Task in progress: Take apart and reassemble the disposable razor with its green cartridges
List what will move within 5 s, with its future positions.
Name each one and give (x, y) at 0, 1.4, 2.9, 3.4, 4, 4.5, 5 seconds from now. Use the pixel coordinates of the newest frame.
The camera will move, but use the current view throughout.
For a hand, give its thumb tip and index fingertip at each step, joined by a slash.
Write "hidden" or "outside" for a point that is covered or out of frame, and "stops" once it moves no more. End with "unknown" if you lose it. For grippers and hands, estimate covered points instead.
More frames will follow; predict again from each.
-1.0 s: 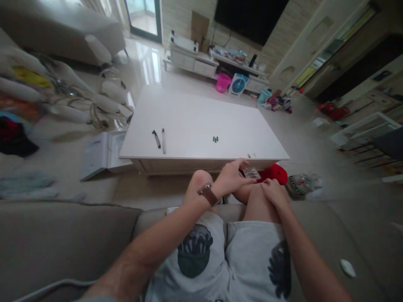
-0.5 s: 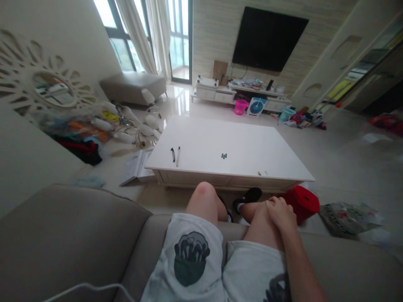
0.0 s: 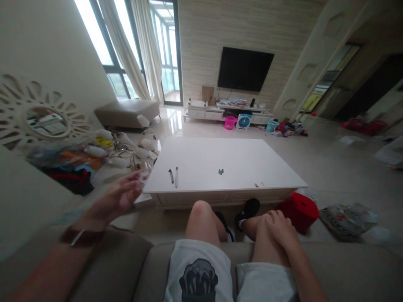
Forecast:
clear plastic cartridge tray: hidden (173, 186) (185, 169) (175, 169) (176, 173) (173, 175) (167, 176)
right hand: (268, 214)/(268, 215) (233, 212)/(234, 214) (186, 177)/(186, 174) (181, 177)/(180, 175) (183, 179)/(181, 178) (175, 182)/(173, 182) (166, 182)/(165, 184)

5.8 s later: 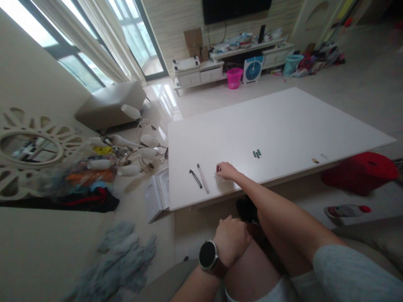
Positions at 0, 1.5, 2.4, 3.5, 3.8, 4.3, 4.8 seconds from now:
green razor cartridge: (254, 154) hidden (250, 154) (230, 161) (217, 175) stops
right hand: (218, 174)/(217, 173) (242, 156)/(242, 152) (252, 157)/(250, 152) (231, 163)/(227, 159) (219, 176)/(217, 175) stops

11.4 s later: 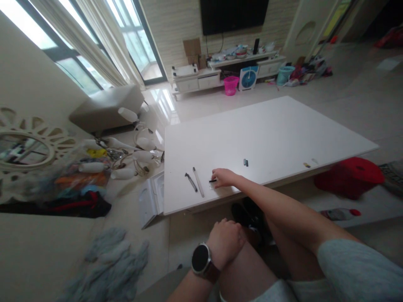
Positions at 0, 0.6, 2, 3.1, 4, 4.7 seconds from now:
green razor cartridge: (245, 161) (245, 161) (234, 162) (212, 178) (212, 184) (212, 183)
right hand: (215, 188)/(213, 182) (216, 189)/(215, 186) (236, 165)/(231, 163) (217, 180)/(213, 179) (214, 182)/(213, 182) (216, 188)/(212, 184)

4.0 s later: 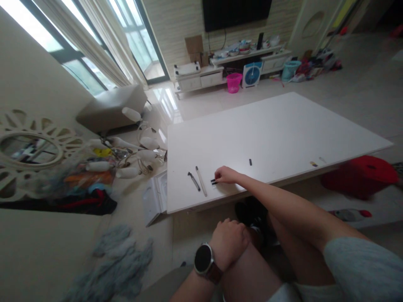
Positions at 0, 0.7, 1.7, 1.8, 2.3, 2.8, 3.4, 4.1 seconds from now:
green razor cartridge: (251, 162) (251, 162) (250, 160) (250, 159) (248, 159) (228, 166) (217, 179) (215, 185)
right hand: (217, 181)/(216, 181) (219, 187)/(215, 183) (251, 164)/(251, 160) (251, 164)/(251, 162) (250, 162)/(247, 158) (229, 168)/(227, 169) (217, 180)/(215, 182) (218, 184)/(216, 186)

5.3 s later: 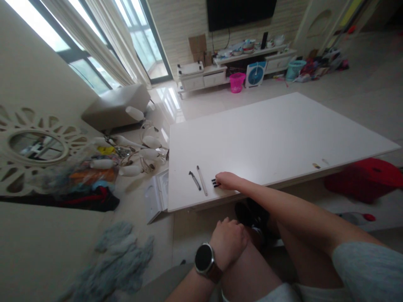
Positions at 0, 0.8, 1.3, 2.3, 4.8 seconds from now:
left hand: (247, 237)/(243, 236) (247, 236)/(243, 236) (247, 236)/(243, 235) (248, 237)/(243, 236) (235, 233)/(241, 238)

